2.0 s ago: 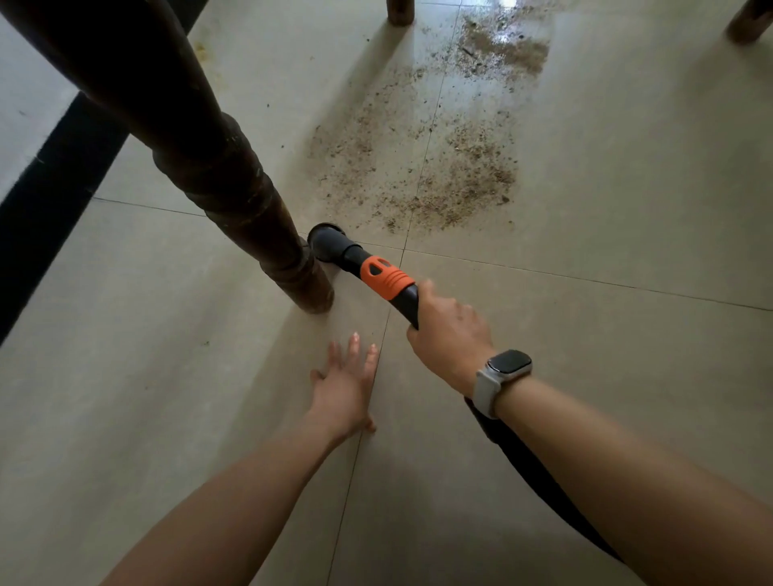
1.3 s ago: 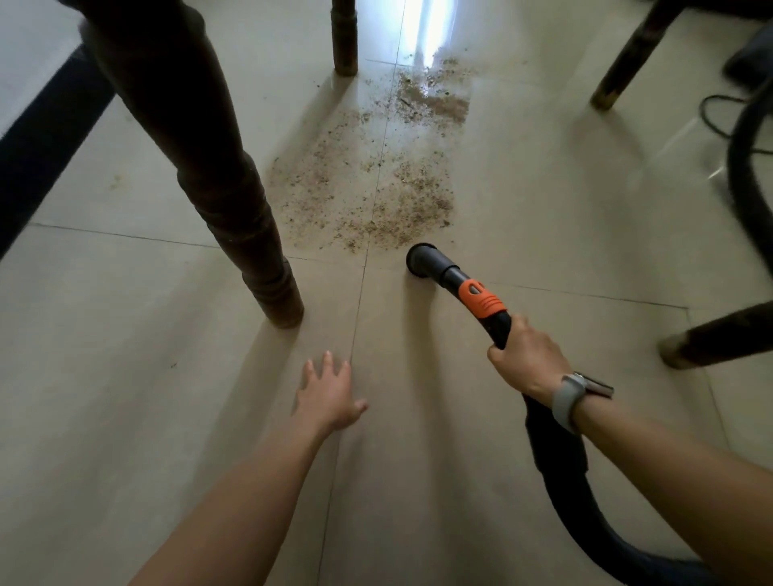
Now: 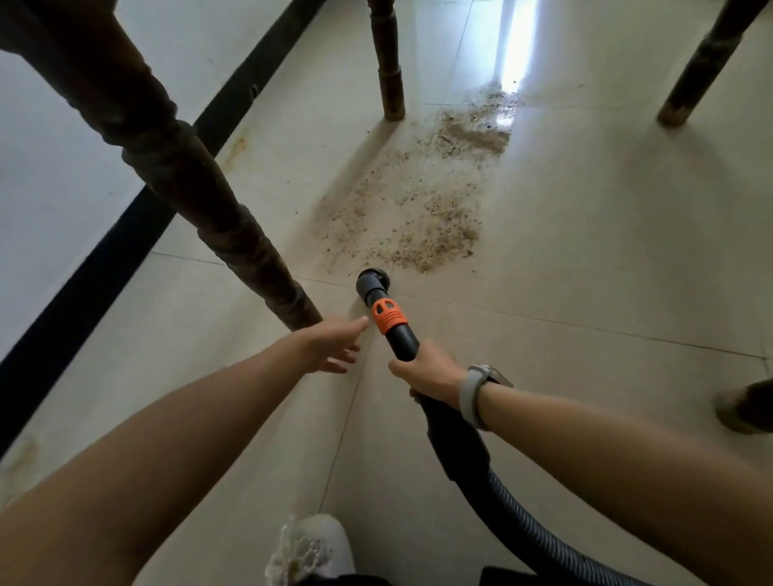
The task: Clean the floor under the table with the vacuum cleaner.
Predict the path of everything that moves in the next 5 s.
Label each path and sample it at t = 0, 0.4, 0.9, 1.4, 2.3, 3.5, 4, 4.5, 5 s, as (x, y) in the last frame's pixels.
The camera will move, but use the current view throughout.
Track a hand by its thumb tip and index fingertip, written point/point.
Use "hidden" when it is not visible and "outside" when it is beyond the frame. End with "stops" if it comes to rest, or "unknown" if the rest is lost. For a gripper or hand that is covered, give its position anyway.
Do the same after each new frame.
black vacuum hose with orange-trimmed handle and nozzle: (405, 344) (421, 354) (359, 325) (363, 337) (402, 363) (441, 375) (426, 385) (452, 350) (487, 362)
left hand: (370, 318)/(356, 331) (412, 300)/(402, 310) (341, 274)/(319, 288) (340, 287)/(336, 308) (391, 309)/(387, 324) (453, 315)/(445, 326) (438, 326)/(432, 341) (466, 352)/(470, 375) (496, 371)/(491, 385)
right hand: (396, 366)/(406, 364) (412, 410)/(423, 391) (359, 369)/(369, 345) (362, 385)/(371, 366) (391, 425)/(411, 399) (410, 418)/(417, 415) (456, 291)/(447, 306) (441, 281)/(440, 292) (477, 287)/(474, 303)

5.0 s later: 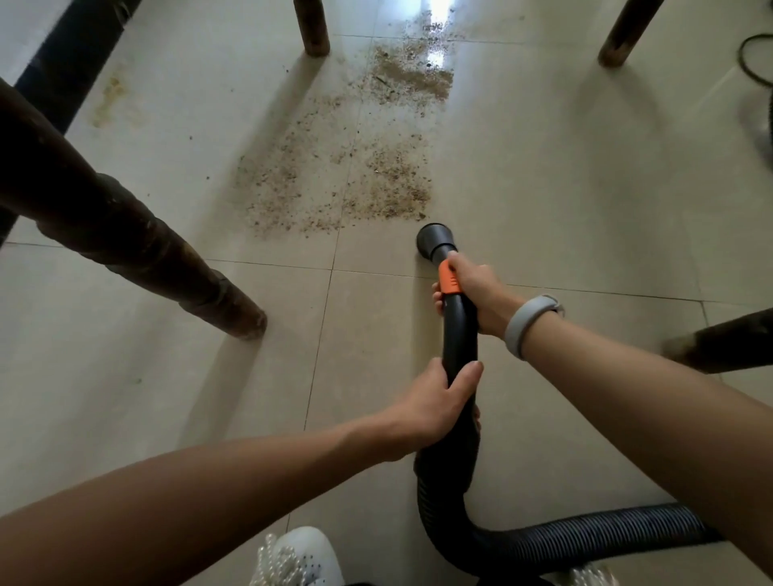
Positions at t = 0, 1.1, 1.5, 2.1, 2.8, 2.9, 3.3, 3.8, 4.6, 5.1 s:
black vacuum hose with orange-trimmed handle and nozzle: (460, 344) (387, 393) (391, 370) (458, 337) (443, 329) (432, 319) (423, 331) (400, 325) (370, 324) (355, 304)
left hand: (475, 358)/(468, 372) (408, 403)/(418, 426) (404, 377)/(417, 406) (479, 338)/(461, 357) (456, 344)/(451, 348) (446, 338)/(442, 346) (437, 348)/(433, 356) (415, 338)/(412, 351) (384, 332)/(384, 346) (367, 315)/(375, 330)
right hand: (440, 258)/(438, 277) (337, 318)/(344, 341) (349, 289)/(358, 311) (430, 277)/(443, 285) (412, 261)/(426, 270) (408, 265)/(417, 276) (400, 276)/(406, 287) (371, 271)/(379, 283) (335, 270)/(346, 282) (322, 258)/(330, 271)

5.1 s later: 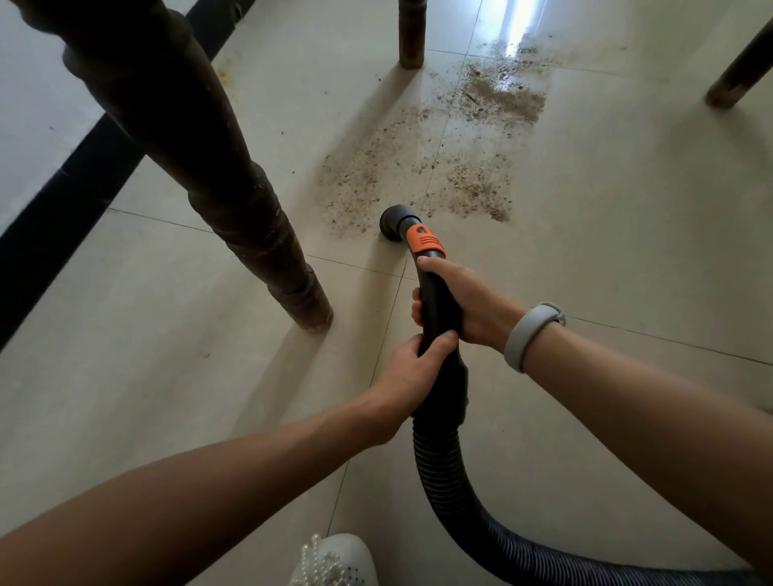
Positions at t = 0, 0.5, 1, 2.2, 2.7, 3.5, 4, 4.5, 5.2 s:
black vacuum hose with orange-trimmed handle and nozzle: (440, 317) (423, 321) (405, 315) (399, 290) (397, 303) (381, 274) (386, 292) (357, 252) (360, 229)
left hand: (454, 330)/(456, 346) (440, 333)/(445, 354) (418, 323)/(427, 355) (386, 247)/(386, 267) (374, 258)/(376, 281) (355, 228)/(357, 257) (363, 253)/(363, 270) (336, 210)/(330, 228) (349, 206)/(332, 213)
right hand: (412, 266)/(416, 279) (390, 269)/(395, 283) (373, 262)/(376, 276) (378, 366)/(394, 345) (392, 371)/(405, 361) (383, 327)/(391, 319) (387, 361)/(396, 339) (351, 298)/(370, 277) (346, 269)/(357, 259)

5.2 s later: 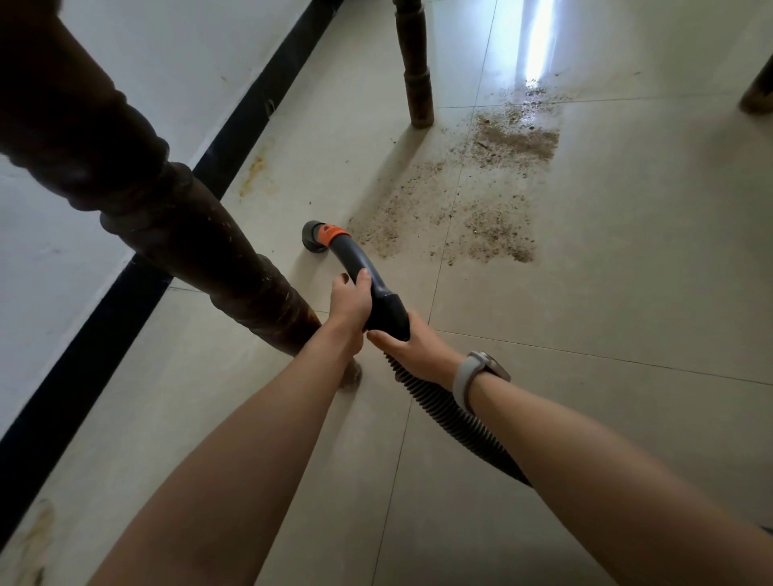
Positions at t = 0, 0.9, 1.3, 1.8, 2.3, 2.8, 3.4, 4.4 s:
black vacuum hose with orange-trimmed handle and nozzle: (377, 290) (344, 249) (345, 249) (367, 266) (411, 339) (388, 308) (417, 339) (456, 376)
left hand: (364, 270)/(351, 276) (362, 323)/(338, 287) (361, 322)/(334, 286) (355, 304)/(335, 287) (394, 293)/(357, 296) (370, 260)/(367, 287) (406, 290)/(402, 306) (453, 330)/(445, 337)
right hand: (364, 332)/(376, 319) (335, 271)/(349, 291) (340, 266)/(354, 283) (366, 289)/(380, 300) (417, 397)/(437, 368) (383, 351)/(412, 331) (403, 395)/(431, 380) (427, 453)/(440, 432)

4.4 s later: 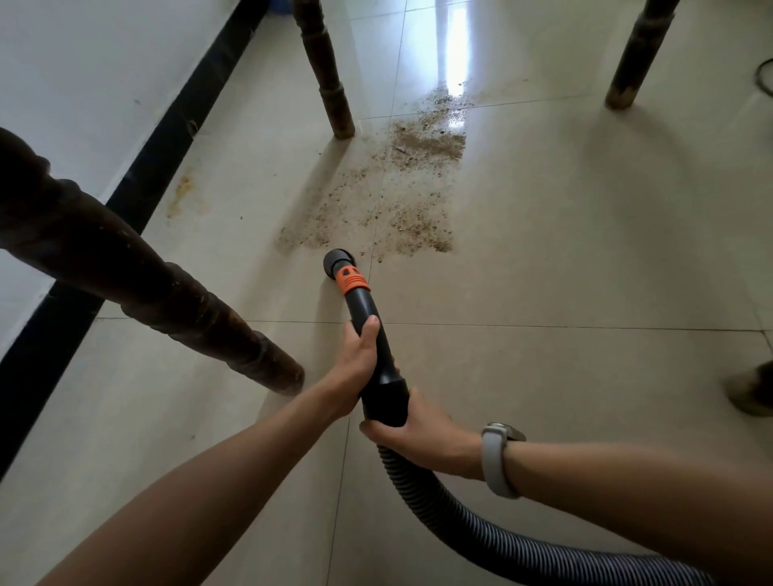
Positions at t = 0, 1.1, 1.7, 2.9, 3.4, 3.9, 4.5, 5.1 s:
black vacuum hose with orange-trimmed handle and nozzle: (380, 356) (470, 343) (395, 368) (418, 365) (430, 397) (430, 368) (420, 392) (457, 401)
left hand: (375, 316)/(371, 325) (475, 370)/(470, 384) (402, 390)/(406, 414) (439, 417)/(443, 416) (452, 470)/(464, 463) (446, 423)/(447, 424) (452, 459)/(451, 446) (459, 452)/(459, 439)
right hand: (357, 427)/(371, 410) (469, 272)/(473, 286) (372, 295)/(379, 302) (374, 287)/(383, 313) (385, 317)/(393, 343) (403, 289)/(411, 305) (373, 306)/(382, 331) (462, 310)/(471, 319)

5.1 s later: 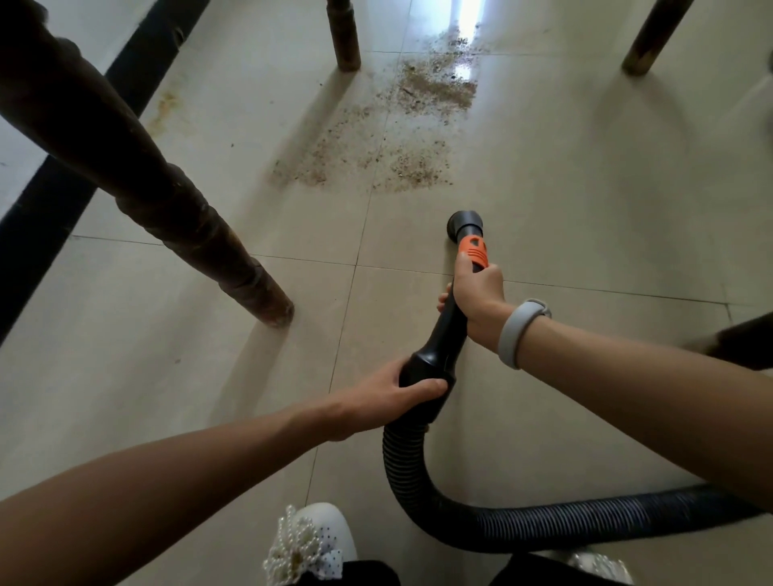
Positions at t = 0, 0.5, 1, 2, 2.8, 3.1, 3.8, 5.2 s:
black vacuum hose with orange-trimmed handle and nozzle: (447, 338) (427, 337) (465, 275) (459, 263) (477, 248) (468, 248) (444, 252) (398, 263)
left hand: (447, 380)/(447, 370) (437, 377)/(428, 364) (471, 300)/(458, 297) (472, 289)/(446, 295) (492, 285)/(455, 282) (483, 282)/(447, 279) (459, 280)/(427, 280) (408, 294)/(385, 293)
right hand: (460, 255)/(466, 266) (423, 264)/(434, 273) (467, 215)/(472, 233) (455, 212)/(452, 230) (474, 205)/(462, 227) (464, 203)/(451, 227) (437, 202)/(430, 227) (389, 219)/(387, 241)

